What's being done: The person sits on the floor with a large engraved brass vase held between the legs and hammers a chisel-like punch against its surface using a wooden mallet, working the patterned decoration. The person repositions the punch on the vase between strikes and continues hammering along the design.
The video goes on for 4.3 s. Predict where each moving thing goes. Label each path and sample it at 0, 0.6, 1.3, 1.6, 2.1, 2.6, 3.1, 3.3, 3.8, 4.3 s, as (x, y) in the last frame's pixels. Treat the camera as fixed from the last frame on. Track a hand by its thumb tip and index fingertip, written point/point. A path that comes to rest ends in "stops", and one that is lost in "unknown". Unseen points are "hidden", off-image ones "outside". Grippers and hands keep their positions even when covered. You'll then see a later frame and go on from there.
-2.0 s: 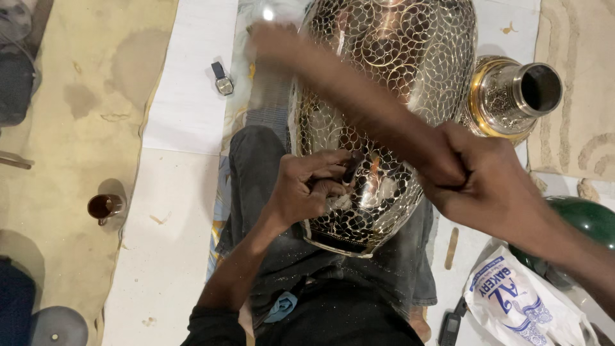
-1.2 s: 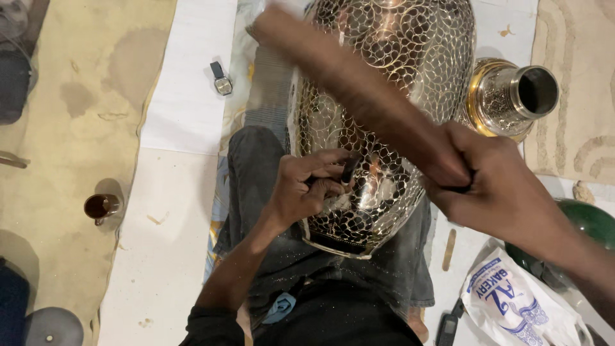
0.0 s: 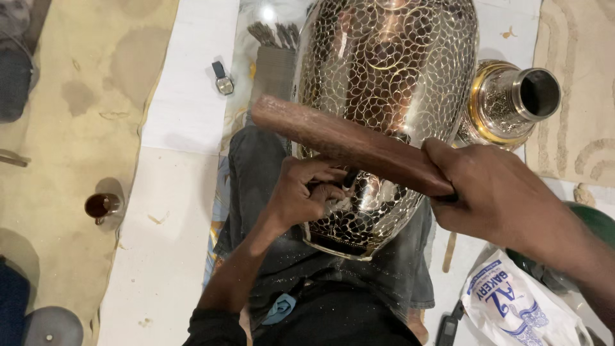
wooden mallet: (354, 146) (360, 145) (378, 155) (392, 130) (378, 153) (449, 115) (444, 134) (460, 168) (449, 174) (450, 154)
dark metal punch: (350, 178) (351, 177) (355, 180) (361, 175) (358, 179) (365, 177) (339, 146) (357, 161) (361, 174) (362, 171)
left hand: (327, 184)/(352, 159) (328, 183)/(352, 161) (326, 179)/(360, 168) (331, 182)/(362, 159) (326, 172)/(359, 164) (324, 193)/(363, 163) (340, 168)/(343, 136) (332, 172)/(358, 145) (321, 170)/(366, 159) (315, 178)/(364, 157)
right hand: (442, 205)/(442, 182) (445, 203)/(443, 182) (449, 216)/(448, 189) (440, 209)/(452, 193) (444, 215)/(450, 191) (437, 199)/(466, 196) (409, 222)/(419, 213) (403, 239)/(411, 229) (399, 240)/(411, 225) (436, 221)/(443, 210)

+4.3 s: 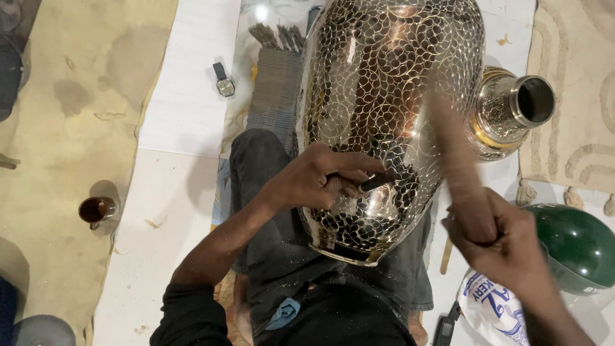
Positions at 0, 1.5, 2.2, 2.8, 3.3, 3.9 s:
wooden mallet: (461, 163) (485, 96) (412, 114) (391, 142) (381, 137) (393, 131)
dark metal punch: (378, 180) (371, 173) (375, 167) stops
left hand: (329, 187)/(380, 166) (334, 175)/(379, 160) (340, 170)/(377, 160) (333, 170)/(380, 144) (341, 177)/(379, 154) (336, 173)/(379, 150)
right hand: (447, 229)/(455, 218) (442, 185)/(459, 188) (446, 198)/(451, 181) (465, 211)/(460, 185) (453, 201)/(458, 177) (459, 199)/(460, 178)

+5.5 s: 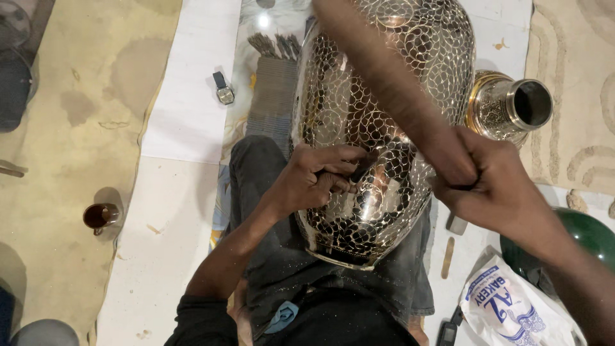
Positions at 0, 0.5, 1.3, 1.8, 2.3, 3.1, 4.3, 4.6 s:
wooden mallet: (394, 90) (395, 84) (360, 131) (497, 72) (432, 186) (386, 148) (401, 143) (398, 152)
dark metal punch: (363, 166) (360, 167) (355, 168) (321, 137) (362, 160) (361, 166) (372, 161) (371, 166)
large engraved brass vase: (380, 125) (380, 125) (380, 125) (384, 115) (382, 102) stops
left hand: (328, 175)/(361, 153) (331, 172)/(363, 153) (326, 173)/(355, 146) (333, 160)/(325, 122) (335, 162)/(368, 138) (339, 158)/(376, 146) (333, 170)/(382, 139) (336, 167)/(385, 144)
right hand: (445, 190)/(444, 171) (442, 176)/(450, 163) (447, 185)/(437, 167) (438, 173)/(449, 149) (411, 256)/(423, 234) (457, 205)/(448, 170) (466, 205)/(465, 177) (455, 211)/(455, 186)

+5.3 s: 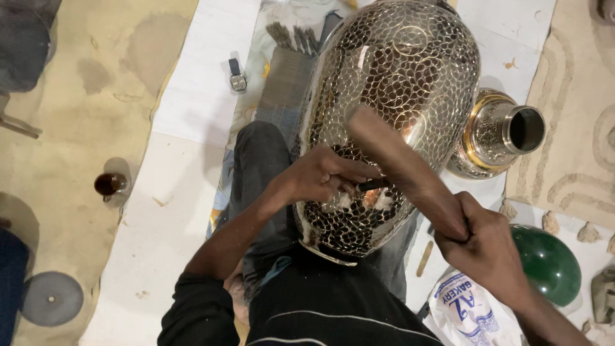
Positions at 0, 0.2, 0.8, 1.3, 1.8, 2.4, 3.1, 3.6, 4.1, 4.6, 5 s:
wooden mallet: (408, 174) (408, 170) (451, 162) (392, 173) (408, 172) (435, 187) (401, 156) (405, 135) (405, 136) (451, 124) (396, 149)
dark metal punch: (374, 184) (374, 184) (372, 185) (368, 188) (371, 189) (369, 191) (359, 175) (362, 173) stops
left hand: (339, 184)/(383, 170) (339, 187)/(382, 170) (339, 185)/(385, 171) (343, 187)/(380, 175) (341, 200)/(386, 176) (348, 197)/(383, 179) (337, 169)/(366, 168) (339, 169)/(364, 166) (336, 169)/(364, 168) (336, 176)/(355, 180) (337, 178)/(342, 186)
right hand: (440, 236)/(449, 224) (438, 233)/(446, 215) (429, 216)/(442, 211) (431, 235)/(437, 218) (433, 236)/(440, 218) (424, 230)/(436, 215) (411, 226)/(420, 206) (442, 207)/(451, 196) (434, 205)/(438, 194) (426, 192)/(452, 197) (437, 211)/(439, 195)

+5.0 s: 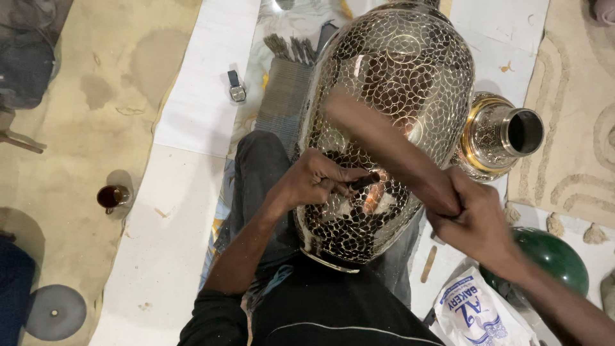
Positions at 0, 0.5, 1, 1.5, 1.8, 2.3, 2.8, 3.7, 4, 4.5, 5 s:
wooden mallet: (394, 156) (443, 151) (388, 170) (479, 104) (385, 162) (413, 130) (357, 139) (342, 131) (345, 118) (345, 81) (331, 131)
dark metal punch: (364, 182) (366, 184) (357, 181) (365, 178) (360, 178) (335, 154) (339, 164) (336, 164) (326, 156) (330, 155) (329, 162)
left hand: (335, 186)/(341, 195) (335, 187)/(370, 176) (345, 182)/(368, 177) (348, 180)/(367, 170) (346, 176)/(366, 170) (332, 169)/(346, 156) (336, 160)/(350, 149) (332, 158)/(346, 150) (321, 165)/(337, 151) (331, 157)/(340, 139) (328, 155)/(342, 149)
right hand: (437, 217)/(439, 201) (435, 215)/(442, 207) (438, 230)/(439, 209) (431, 196)/(442, 192) (450, 221)/(451, 195) (416, 210)/(424, 190) (444, 182)/(433, 170) (423, 179)/(413, 161) (403, 173)/(397, 150) (402, 162)/(397, 153) (403, 179)/(398, 152)

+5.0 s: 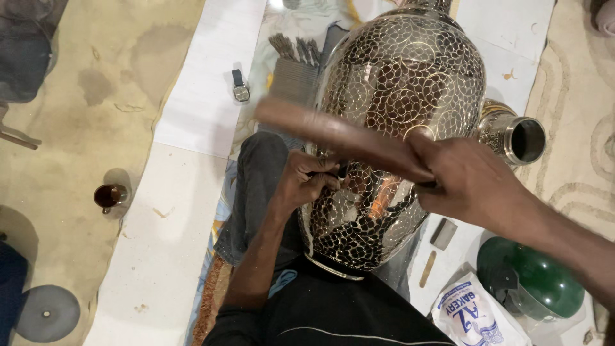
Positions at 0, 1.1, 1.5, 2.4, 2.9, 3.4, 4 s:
wooden mallet: (346, 140) (365, 76) (342, 129) (361, 86) (346, 134) (376, 104) (345, 109)
dark metal punch: (342, 171) (343, 163) (342, 165) (344, 163) (342, 167) (335, 152) (339, 156)
left hand: (341, 164)/(357, 159) (349, 165)/(358, 153) (344, 164)/(357, 150) (335, 167)/(358, 148) (335, 162)/(358, 158) (336, 158)/(351, 152) (338, 155)/(356, 138)
right hand: (419, 192)/(415, 164) (411, 169)/(412, 144) (418, 186)/(410, 163) (409, 170)/(413, 153) (416, 182)/(411, 165) (408, 190)/(413, 174) (417, 165)/(413, 148)

